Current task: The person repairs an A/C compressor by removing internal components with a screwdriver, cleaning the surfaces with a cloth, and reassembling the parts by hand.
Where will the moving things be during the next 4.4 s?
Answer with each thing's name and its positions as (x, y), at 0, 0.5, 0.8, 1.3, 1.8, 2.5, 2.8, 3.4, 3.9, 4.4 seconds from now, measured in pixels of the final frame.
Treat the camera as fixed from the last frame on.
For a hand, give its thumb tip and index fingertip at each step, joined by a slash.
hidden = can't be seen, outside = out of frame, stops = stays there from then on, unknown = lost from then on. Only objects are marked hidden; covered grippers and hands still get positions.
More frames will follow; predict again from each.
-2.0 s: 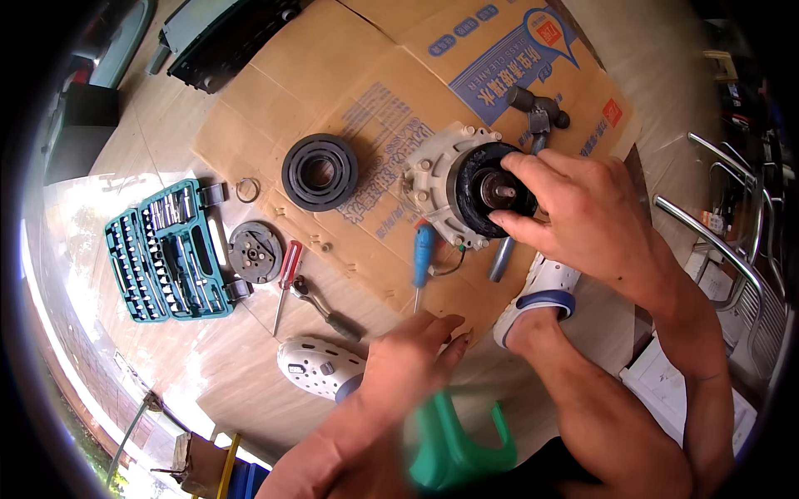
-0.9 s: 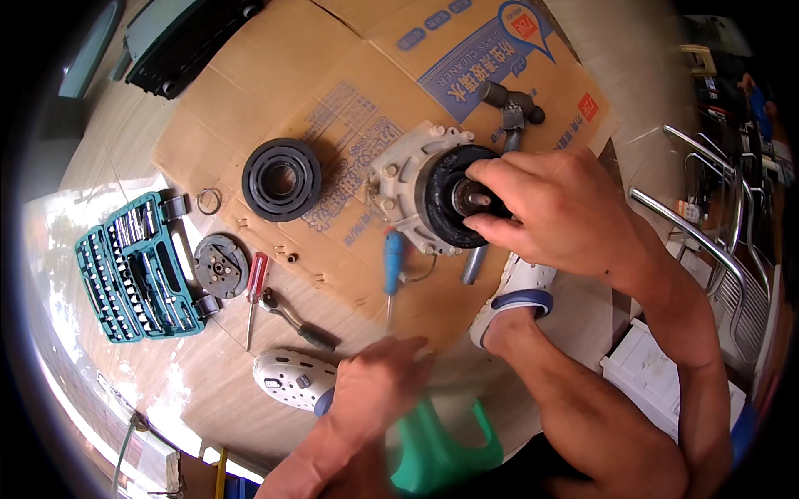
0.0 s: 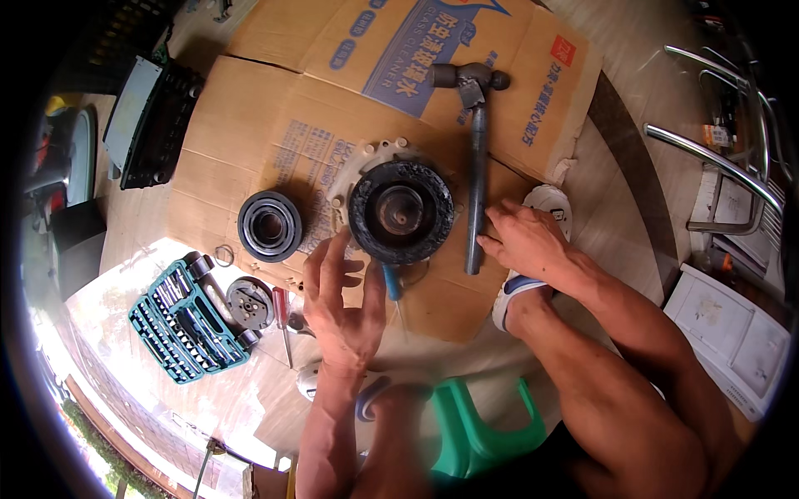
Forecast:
silver A/C compressor with black coil: (393, 208) (393, 208) (393, 208) (392, 208) (385, 210) (401, 194) (383, 196) (395, 239) (407, 238) (399, 243)
left hand: (372, 266)/(348, 235) (364, 255)/(355, 241) (375, 256)/(364, 242) (365, 244)/(363, 229) (339, 211)/(354, 219) (343, 212)/(357, 217) (353, 244)/(363, 248) (353, 278)/(344, 272) (345, 285)/(341, 280) (366, 295)/(344, 285)
right hand: (488, 238)/(497, 220) (469, 239)/(480, 231) (457, 247)/(460, 241) (450, 248)/(463, 187) (415, 266)/(439, 151) (424, 243)/(438, 160) (440, 219)/(434, 156) (436, 263)/(432, 209) (448, 269)/(447, 227) (453, 298)/(461, 279)

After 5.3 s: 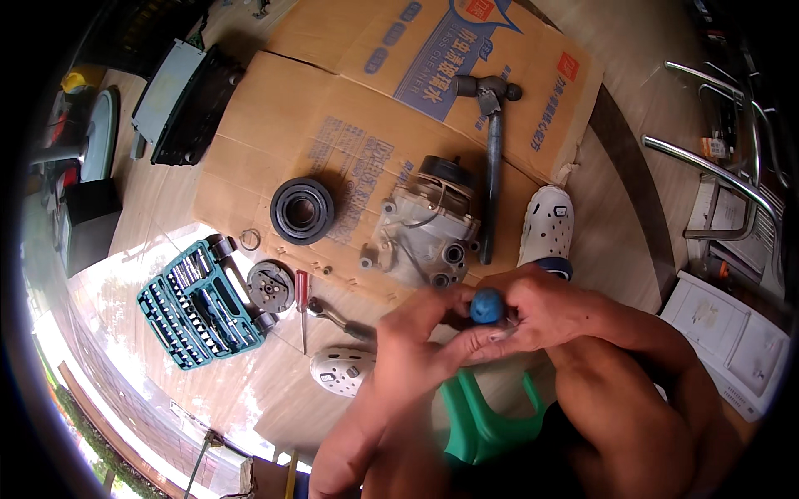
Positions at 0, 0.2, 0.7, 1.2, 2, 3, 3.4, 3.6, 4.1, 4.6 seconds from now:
silver A/C compressor with black coil: (427, 225) (427, 225) (427, 225) (427, 225) (452, 219) (440, 220) (435, 220) (437, 220) (436, 222) (457, 224)
blue-handled screwdriver: (487, 306) (585, 205) (585, 167) (536, 171) (530, 186) stops
red-handled screwdriver: (302, 304) (302, 304) (305, 297) (307, 291) (404, 203) (380, 207) (375, 208) (379, 207) (381, 210) (401, 210)
left hand: (513, 330)/(498, 293) (452, 265)/(441, 245) (333, 272)/(321, 264) (311, 315)/(306, 306) (405, 226)/(384, 207) (385, 217)/(365, 207) (384, 220)/(364, 205) (385, 219)/(365, 205) (385, 220)/(366, 206) (405, 223)/(380, 205)
right hand: (500, 355)/(500, 318) (581, 212)/(570, 189) (583, 151)/(584, 145) (533, 150)/(544, 162) (454, 157)/(448, 155) (446, 145)/(477, 161) (448, 144)/(469, 163) (450, 144)/(465, 164) (451, 145)/(464, 159) (515, 150)/(515, 166)

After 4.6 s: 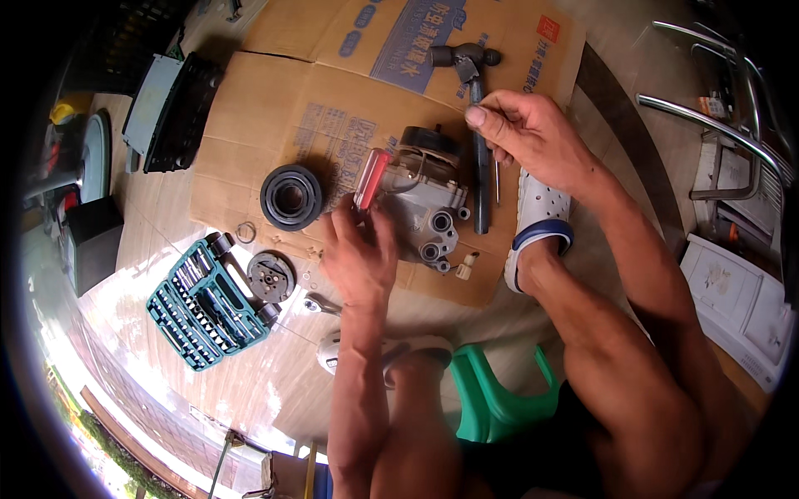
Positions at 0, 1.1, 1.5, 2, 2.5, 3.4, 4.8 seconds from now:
red-handled screwdriver: (367, 193) (491, 164) (482, 175) (480, 172) (474, 182) stops
left hand: (376, 206)/(351, 193) (420, 188)/(396, 163) (421, 188)/(389, 165) (408, 198)/(375, 181) (398, 207)/(372, 203) (352, 211)/(370, 207) (420, 198)/(401, 171)
right hand: (464, 115)/(474, 133) (483, 152)/(506, 139) (479, 167)/(502, 153) (474, 166)/(499, 152) (468, 178)/(495, 160) (470, 169)/(496, 158) (486, 170)/(500, 160)

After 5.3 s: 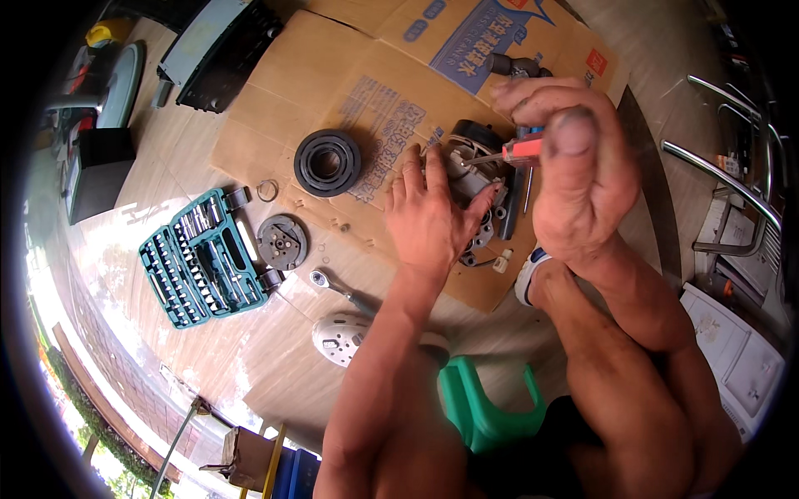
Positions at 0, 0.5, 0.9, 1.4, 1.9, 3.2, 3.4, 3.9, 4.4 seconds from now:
red-handled screwdriver: (517, 152) (488, 162) (473, 170) (467, 164) (463, 159) (460, 168) (507, 164) stops
left hand: (489, 183)/(436, 144) (494, 185)/(450, 149) (495, 186)/(450, 149) (497, 186)/(451, 146) (498, 185)/(452, 147) (499, 187)/(458, 149) (498, 183)/(459, 143) (503, 180)/(470, 137) (499, 178)/(466, 137)
right hand: (557, 127)/(531, 104) (562, 90)/(538, 147) (547, 79)/(519, 137) (566, 85)/(527, 143) (636, 98)/(557, 142) (582, 104)/(546, 156) (558, 71)/(547, 109) (535, 141)/(566, 170) (534, 142)/(562, 167)

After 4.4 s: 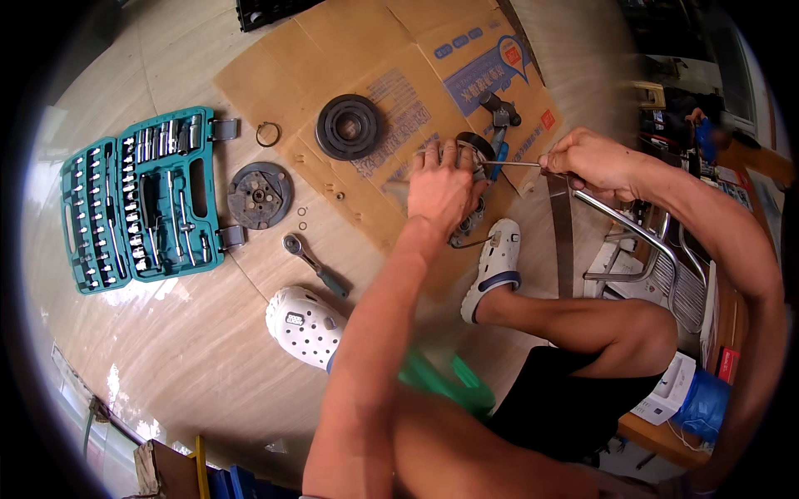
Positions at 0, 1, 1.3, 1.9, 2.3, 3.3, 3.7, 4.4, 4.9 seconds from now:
red-handled screwdriver: (534, 165) (528, 160) (533, 164) (520, 171) (562, 185) (476, 217) (488, 208) stops
left hand: (481, 184)/(465, 147) (477, 187)/(461, 150) (482, 186)/(466, 152) (470, 184)/(454, 150) (468, 180)/(454, 147) (389, 230)/(357, 216) (406, 206)/(379, 194) (400, 213)/(376, 184) (431, 204)/(421, 182)
right hand: (545, 160)/(552, 180) (541, 162)/(558, 178) (547, 168)/(565, 172) (531, 175)/(544, 178) (565, 190)/(558, 198) (480, 209)/(487, 204) (499, 134)/(477, 138) (501, 159)/(489, 160) (485, 208)/(484, 200)

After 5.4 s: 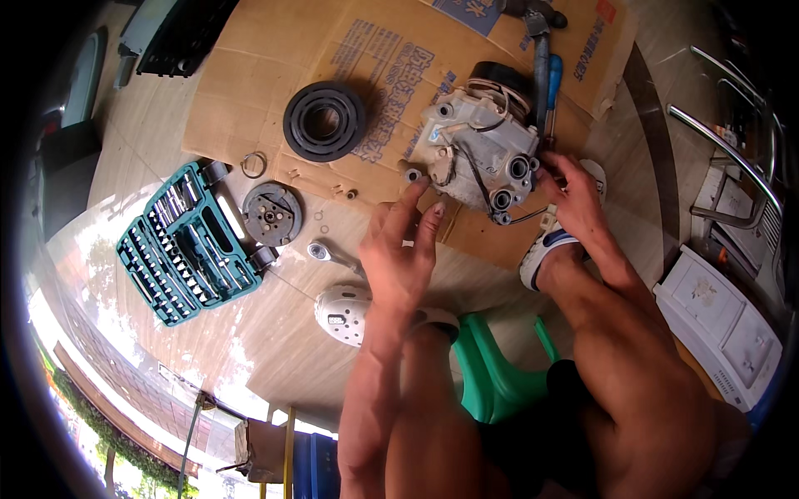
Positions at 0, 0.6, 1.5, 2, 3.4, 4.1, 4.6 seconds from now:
left hand: (439, 209)/(421, 184) (448, 215)/(432, 189) (435, 229)/(424, 213) (436, 222)/(429, 209) (457, 133)/(455, 130) (459, 122)/(453, 121) (450, 112)/(450, 125)
right hand: (541, 172)/(542, 153) (483, 157)/(449, 132) (445, 128)/(430, 114) (486, 125)/(466, 109) (482, 148)/(491, 139) (482, 132)/(491, 127) (473, 130)/(488, 125)

